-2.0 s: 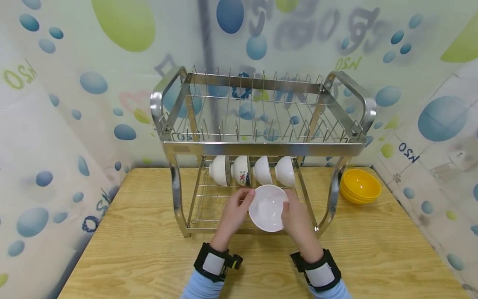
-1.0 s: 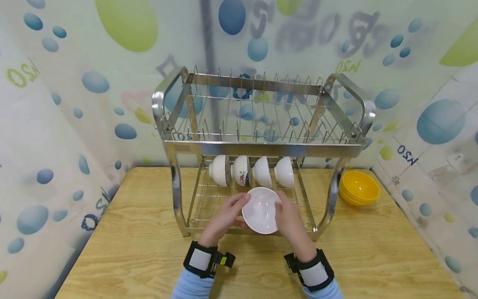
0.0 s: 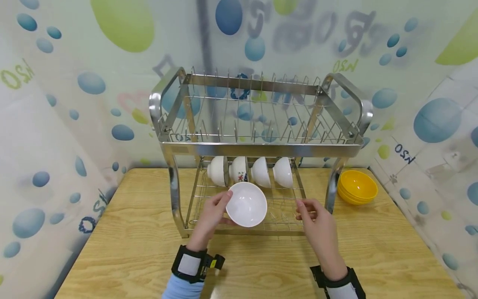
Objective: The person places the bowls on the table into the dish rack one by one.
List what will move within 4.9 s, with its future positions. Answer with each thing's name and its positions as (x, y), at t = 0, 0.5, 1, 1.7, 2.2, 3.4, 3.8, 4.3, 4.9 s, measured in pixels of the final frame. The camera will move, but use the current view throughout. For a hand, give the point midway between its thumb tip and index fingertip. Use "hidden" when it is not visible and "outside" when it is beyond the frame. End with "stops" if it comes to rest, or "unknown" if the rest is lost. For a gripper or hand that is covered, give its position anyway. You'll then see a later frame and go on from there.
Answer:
white bowl: (246, 204) (240, 204) (234, 203) (226, 199) (219, 196) (214, 199) stops
left hand: (230, 192) (223, 193) (217, 193) (210, 190) (209, 187) (213, 193) stops
right hand: (294, 203) (310, 209) (321, 215) (317, 211) stops

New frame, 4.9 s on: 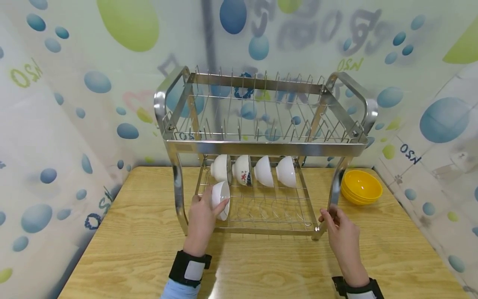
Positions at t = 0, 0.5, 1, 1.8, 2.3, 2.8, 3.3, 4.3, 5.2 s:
left hand: (216, 194) (216, 195) (212, 195) (227, 191) (222, 191) (215, 190) (212, 190) (213, 190) (222, 186)
right hand: (320, 210) (320, 210) (320, 210) (338, 205) (349, 201) (365, 197) (379, 194) (374, 198) (382, 185)

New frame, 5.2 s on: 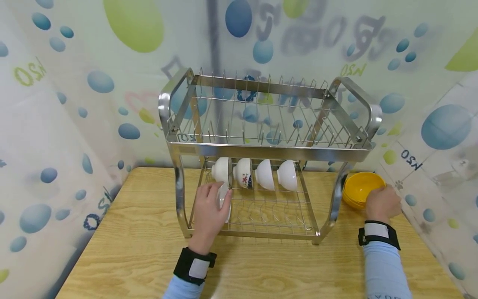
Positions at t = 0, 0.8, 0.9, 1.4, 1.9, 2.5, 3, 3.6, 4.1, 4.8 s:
yellow bowl: (364, 188) (368, 185) (368, 185) (368, 195) (367, 203) (369, 210) (362, 215) (342, 218) (321, 218) (291, 214)
left hand: (223, 188) (231, 185) (232, 185) (236, 185) (243, 187) (247, 188) (247, 189) (249, 190) (254, 192) (258, 193)
right hand: (383, 190) (389, 179) (389, 180) (390, 189) (386, 197) (389, 203) (380, 205) (357, 206) (335, 205) (303, 201)

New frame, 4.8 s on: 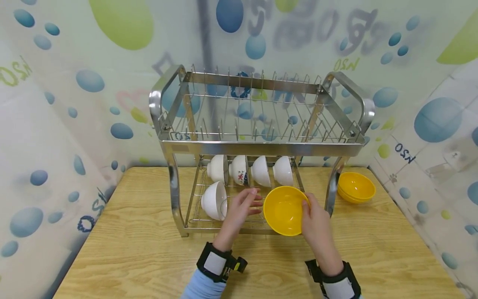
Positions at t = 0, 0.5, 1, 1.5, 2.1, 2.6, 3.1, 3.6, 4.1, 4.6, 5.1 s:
yellow bowl: (287, 210) (272, 207) (265, 207) (265, 208) (263, 207) (262, 203) (258, 198) (256, 196) (252, 195) (245, 194) (241, 190)
left hand: (254, 190) (252, 190) (249, 190) (251, 191) (250, 191) (245, 188) (240, 185) (237, 184) stops
right hand: (299, 197) (283, 193) (274, 194) (274, 194) (277, 194) (297, 196) (319, 202) (322, 210) (315, 214) stops

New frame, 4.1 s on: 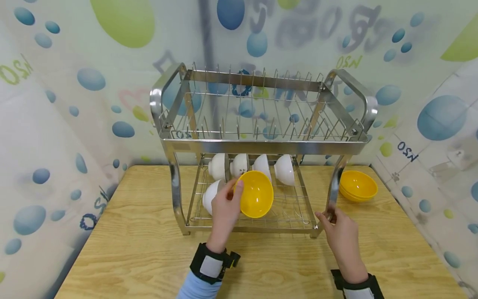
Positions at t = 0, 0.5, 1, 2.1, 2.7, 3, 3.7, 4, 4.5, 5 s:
yellow bowl: (253, 194) (247, 192) (242, 189) (245, 195) (242, 196) (242, 197) stops
left hand: (238, 180) (239, 180) (237, 180) (247, 188) (243, 189) (242, 191) (240, 193) (240, 194) (239, 191) (243, 189)
right hand: (316, 213) (317, 214) (316, 214) (316, 215) (316, 215) (317, 215) (317, 215) (317, 215) (318, 211) (327, 205)

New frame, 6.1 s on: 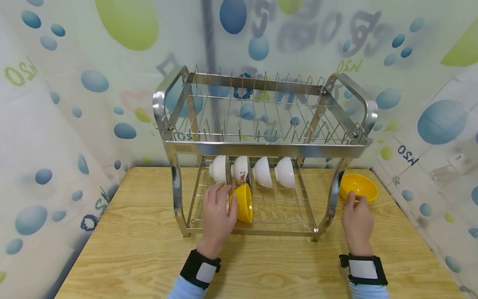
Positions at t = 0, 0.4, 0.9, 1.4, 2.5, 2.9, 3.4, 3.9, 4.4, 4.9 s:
left hand: (229, 193) (227, 192) (223, 192) (216, 195) (212, 194) (213, 193) (219, 190) (223, 184) (227, 181) (230, 181)
right hand: (350, 196) (362, 195) (374, 192) (374, 195) (372, 200) (375, 199) (378, 195) (379, 184) (383, 179) (384, 183)

